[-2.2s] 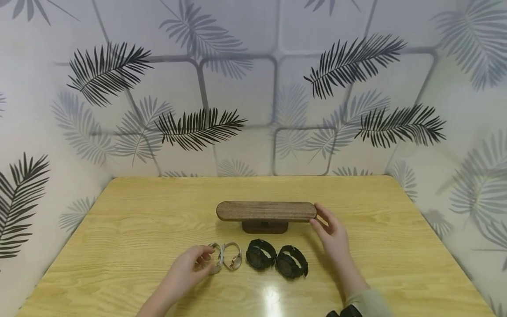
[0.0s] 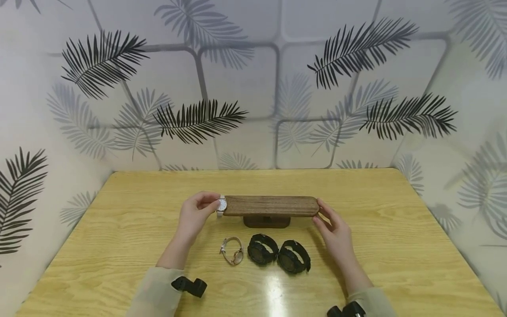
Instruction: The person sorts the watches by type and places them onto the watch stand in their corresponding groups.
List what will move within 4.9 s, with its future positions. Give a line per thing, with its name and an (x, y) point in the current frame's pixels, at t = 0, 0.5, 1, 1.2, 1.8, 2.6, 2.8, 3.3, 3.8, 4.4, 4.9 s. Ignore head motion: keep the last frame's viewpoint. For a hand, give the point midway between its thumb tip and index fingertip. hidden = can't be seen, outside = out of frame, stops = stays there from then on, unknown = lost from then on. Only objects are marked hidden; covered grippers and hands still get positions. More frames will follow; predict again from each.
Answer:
silver watch with white strap: (221, 205) (221, 205) (221, 205) (222, 205) (224, 205) (252, 206) stops
left hand: (224, 195) (226, 198) (226, 202) (228, 202) (231, 203) (256, 204) (257, 204) (248, 210) (245, 239) (242, 246) (242, 247)

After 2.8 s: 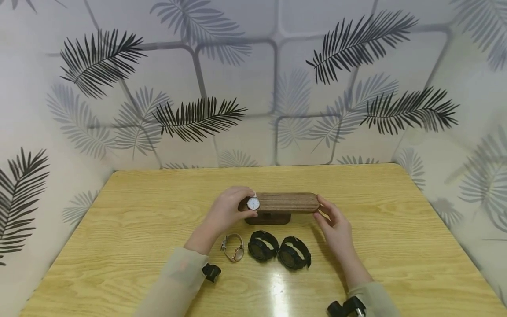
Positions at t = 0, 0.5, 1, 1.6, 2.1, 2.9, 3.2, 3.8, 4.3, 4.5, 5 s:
rose gold watch with white strap: (234, 249) (234, 249) (234, 249) (234, 249) (235, 249) (236, 247) (232, 235) (222, 209) (215, 197) (219, 198) (221, 199)
left hand: (257, 202) (248, 208) (245, 236) (243, 243) (243, 244) (240, 239) (239, 231) (228, 208) (222, 195) (225, 196) (228, 197)

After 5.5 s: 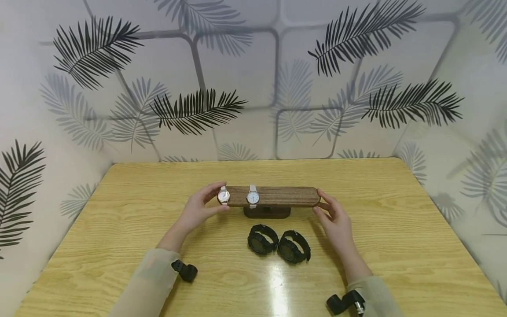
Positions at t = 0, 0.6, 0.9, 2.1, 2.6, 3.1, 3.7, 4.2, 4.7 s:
rose gold watch with white strap: (223, 195) (235, 198) stops
left hand: (231, 192) (241, 194) (245, 194) (237, 192) (231, 191) stops
right hand: (312, 196) (312, 197) (312, 196) (312, 196) (312, 196) (313, 196) (310, 194) (270, 226) (257, 234)

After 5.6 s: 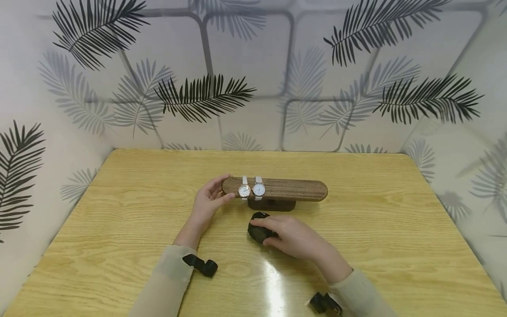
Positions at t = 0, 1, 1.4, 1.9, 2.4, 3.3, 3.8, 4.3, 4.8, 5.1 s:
black sports watch: (261, 228) (316, 184) (326, 185) (323, 188) (321, 190) (309, 190) (301, 190) (293, 189) (288, 188) (288, 188)
right hand: (258, 227) (310, 184) (320, 180) (319, 182) (319, 184) (311, 186) (303, 185) (294, 185) (290, 185) (289, 186)

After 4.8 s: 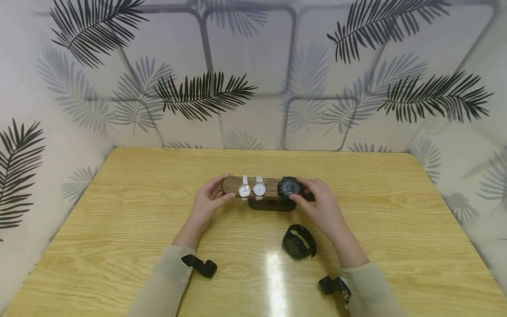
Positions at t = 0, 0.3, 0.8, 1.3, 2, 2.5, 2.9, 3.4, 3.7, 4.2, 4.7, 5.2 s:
black sports watch: (299, 242) (299, 242) (299, 242) (299, 242) (299, 242) (299, 242) (299, 243) (301, 234) (308, 228) (317, 221) (330, 218) (341, 206)
right hand: (291, 185) (291, 186) (287, 186) (289, 188) (284, 213) (285, 231) (285, 236) (292, 224) (297, 217) (307, 211) (318, 206) (329, 192)

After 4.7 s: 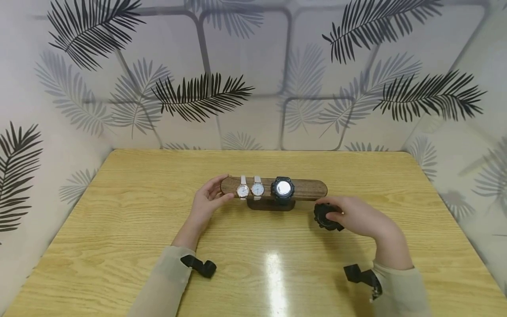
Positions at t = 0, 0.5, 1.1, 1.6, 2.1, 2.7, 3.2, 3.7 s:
black sports watch: (328, 217) (339, 204) (331, 190) (321, 189) (315, 191) (307, 191) stops
right hand: (316, 205) (327, 191) (326, 177) (318, 182) (312, 185) (305, 186) stops

